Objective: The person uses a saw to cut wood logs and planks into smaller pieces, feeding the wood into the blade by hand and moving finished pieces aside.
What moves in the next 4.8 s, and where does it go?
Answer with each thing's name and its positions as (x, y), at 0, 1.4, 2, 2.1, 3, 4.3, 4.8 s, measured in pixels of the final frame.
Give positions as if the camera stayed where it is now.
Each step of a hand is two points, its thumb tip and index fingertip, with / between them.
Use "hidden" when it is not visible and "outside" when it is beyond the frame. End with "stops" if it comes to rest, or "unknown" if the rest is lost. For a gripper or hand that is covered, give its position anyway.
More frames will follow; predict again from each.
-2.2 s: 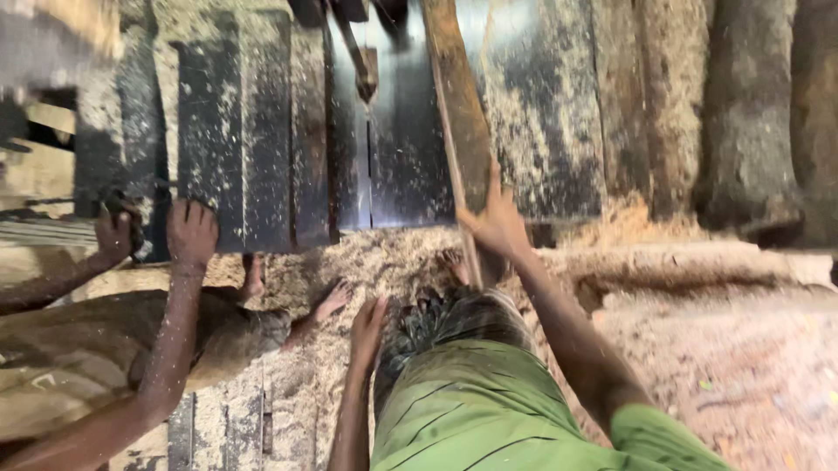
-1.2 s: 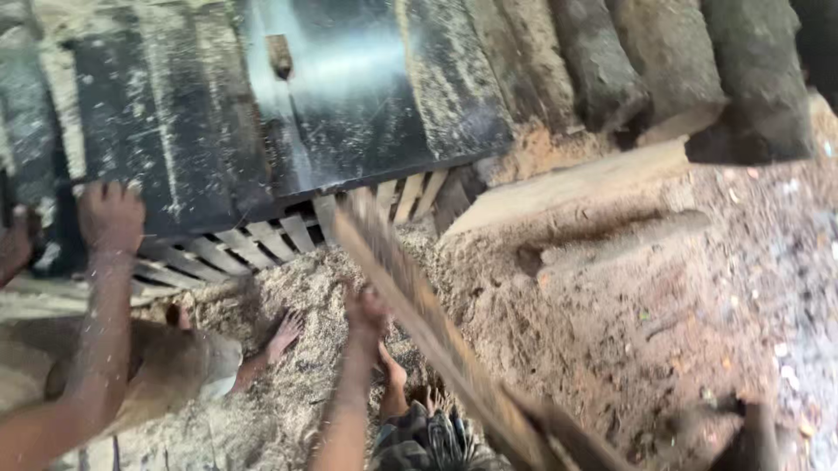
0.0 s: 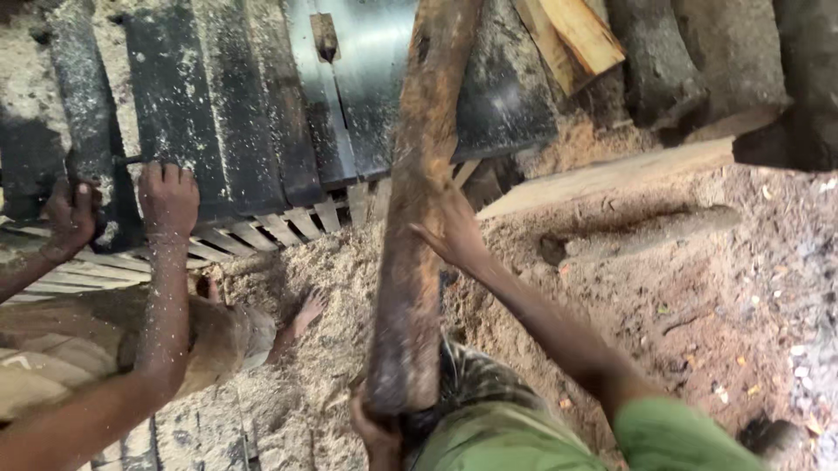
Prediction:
dark bark-covered wood slab: (422, 177) (427, 306) (396, 281) (385, 260) (347, 75) (324, 18) outside
left hand: (387, 378)/(389, 367) outside/(445, 460) (450, 463)/(433, 438) (438, 448)/(420, 421) (389, 193)/(362, 185) (378, 205)/(371, 206) (379, 350)/(372, 352)
right hand: (411, 229)/(431, 182) (468, 438)/(490, 386) (445, 420)/(466, 362) (434, 404)/(457, 349) (390, 162)/(409, 123) (360, 35)/(365, 18) outside

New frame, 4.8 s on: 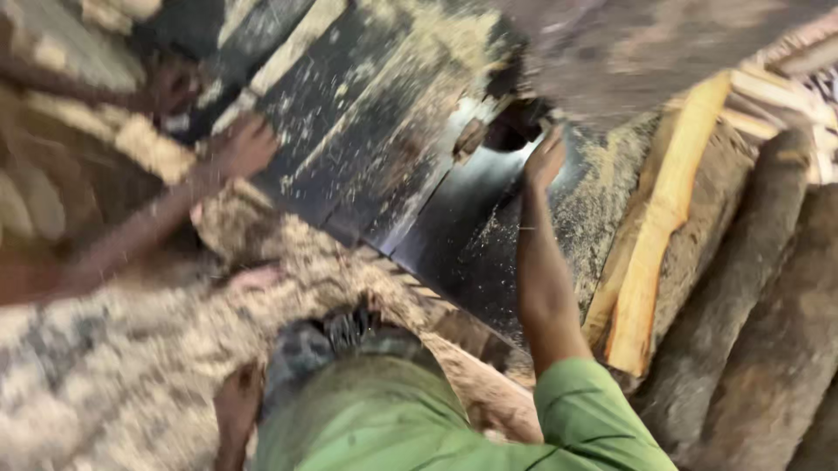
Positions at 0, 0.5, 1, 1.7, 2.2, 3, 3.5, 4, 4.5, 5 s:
dark bark-covered wood slab: (516, 124) (557, 161) (458, 314) (290, 381) (353, 302) (435, 202) (498, 131) (521, 118) hidden hidden
pale yellow plank with bark edge: (661, 209) (661, 209) (661, 209) (661, 209) (661, 209) (661, 209) (731, 226) (691, 206) (447, 350) (319, 416)
left hand: (259, 365)/(253, 358) (244, 325)/(238, 322) (332, 408)/(337, 389) outside (222, 421)/(236, 409) (396, 248)/(393, 220) (445, 174)/(445, 160) (460, 186)/(461, 169) (358, 401)/(361, 380) outside
right hand: (542, 136)/(554, 144) (469, 346)/(489, 341) (435, 419)/(446, 398) outside (241, 446)/(270, 422) (412, 243)/(449, 229) (589, 276)/(659, 286) (586, 254)/(643, 271) (375, 366)/(431, 381) outside

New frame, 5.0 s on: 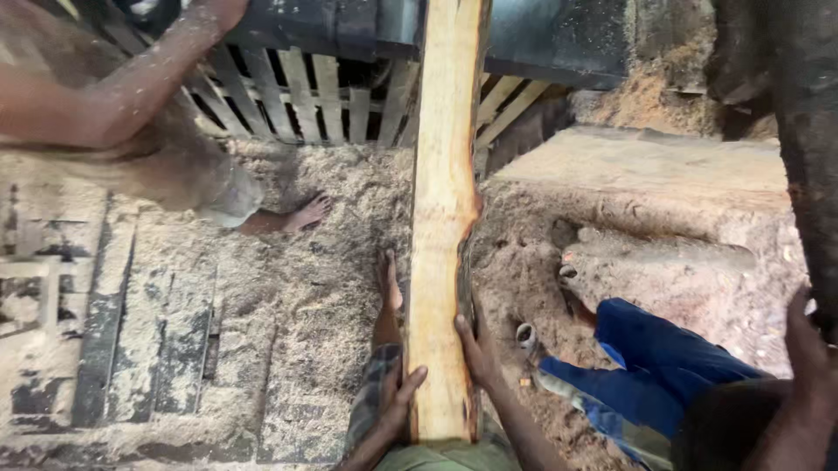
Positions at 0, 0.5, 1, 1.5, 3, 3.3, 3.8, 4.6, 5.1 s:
pale yellow plank with bark edge: (445, 196) (434, 195) (427, 158) (423, 135) outside outside outside outside outside
left hand: (422, 375)/(420, 359) (414, 369)/(414, 356) (412, 339)/(412, 330) (413, 317)/(414, 309) (448, 82)/(421, 58) (441, 17)/(416, 7) (415, 14)/(412, 1) (419, 53)/(405, 43) (403, 154)/(391, 145)
right hand: (459, 319)/(473, 290) (452, 312)/(463, 290) (445, 281)/(459, 252) (446, 255)/(462, 229) (471, 43)/(496, 18) outside outside outside outside

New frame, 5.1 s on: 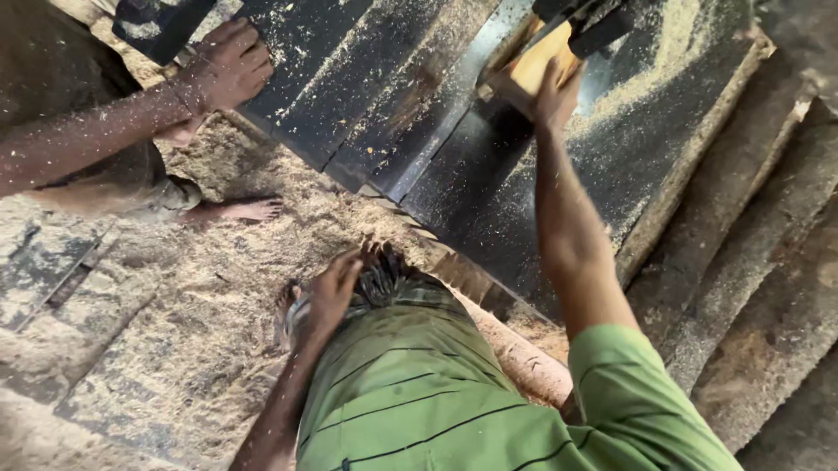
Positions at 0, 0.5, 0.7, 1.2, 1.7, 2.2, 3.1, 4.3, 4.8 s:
pale yellow plank with bark edge: (540, 63) (611, 73) (611, 73) (466, 312) (336, 392) (348, 364) (428, 226) (456, 168) (478, 125)
left hand: (358, 269)/(357, 253) (318, 291)/(317, 283) (328, 279)/(328, 267) (335, 383)/(345, 349) (225, 462)/(232, 446) outside/(222, 447) (308, 340)/(313, 333) (341, 244)/(383, 222) (409, 168)/(433, 144)
right hand: (554, 60)/(587, 60) (505, 217)/(537, 204) (519, 247)/(529, 237) (447, 356)/(485, 353) outside/(314, 440) outside/(301, 448) (343, 347)/(391, 318) (425, 241)/(458, 215) (445, 209)/(481, 180)

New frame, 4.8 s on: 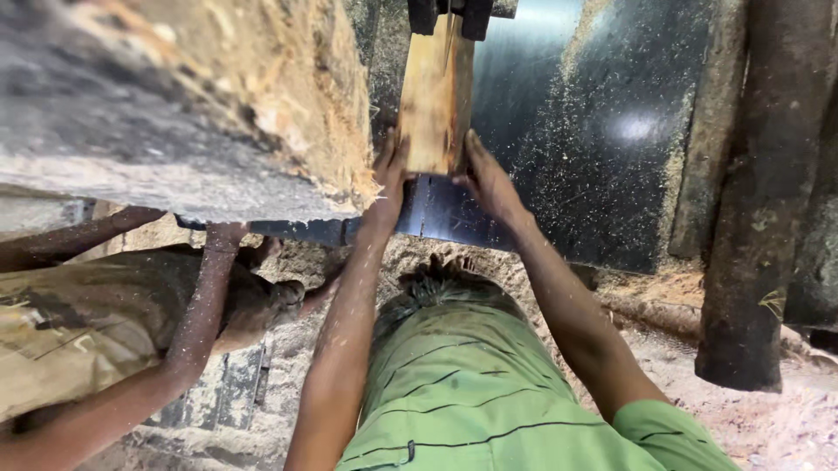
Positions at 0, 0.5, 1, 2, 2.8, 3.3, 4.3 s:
pale yellow plank with bark edge: (435, 92) (462, 80) hidden hidden hidden hidden hidden
slender dark log: (762, 170) (762, 170) (762, 170) (741, 237) (545, 290) outside outside
left hand: (402, 170)/(406, 138) (415, 303)/(415, 288) (393, 398)/(380, 384) (611, 342)/(596, 327) (450, 404)/(420, 369) outside outside
right hand: (455, 184)/(473, 136) (475, 153)/(488, 129) outside/(735, 451) (605, 329)/(615, 312) (451, 351)/(446, 329) outside outside

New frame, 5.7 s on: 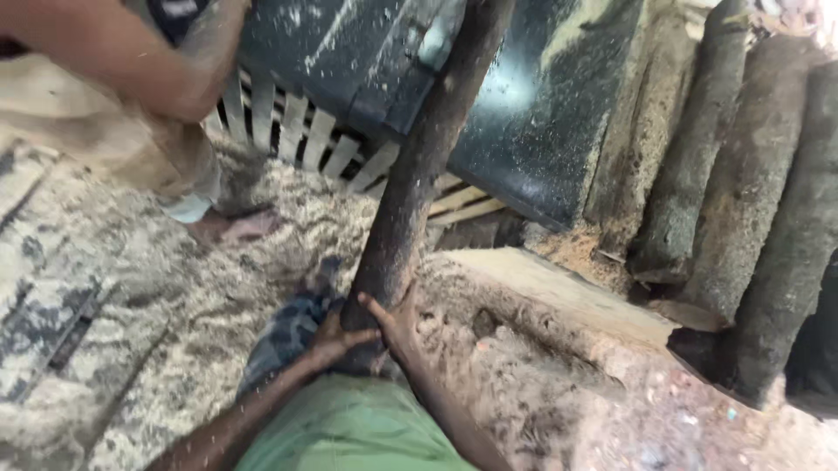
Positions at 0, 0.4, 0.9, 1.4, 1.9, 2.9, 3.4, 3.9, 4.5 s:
slender dark log: (426, 150) (441, 115) (462, 82) (475, 40) (476, 36) (521, 35) (561, 75) (472, 251) (370, 354)
left hand: (375, 334)/(367, 304) (401, 282)/(382, 252) (430, 223)/(413, 207) (457, 176)/(406, 146) (478, 112)/(428, 83) (325, 297)/(316, 303) (324, 262)/(309, 263) (414, 398)/(408, 388) outside
right hand: (365, 300)/(398, 276) (393, 233)/(418, 216) (424, 179)/(443, 171) (450, 108)/(472, 107) (480, 51)/(481, 55) (574, 43)/(561, 44) (563, 147)/(582, 144) (421, 350)/(442, 328) outside

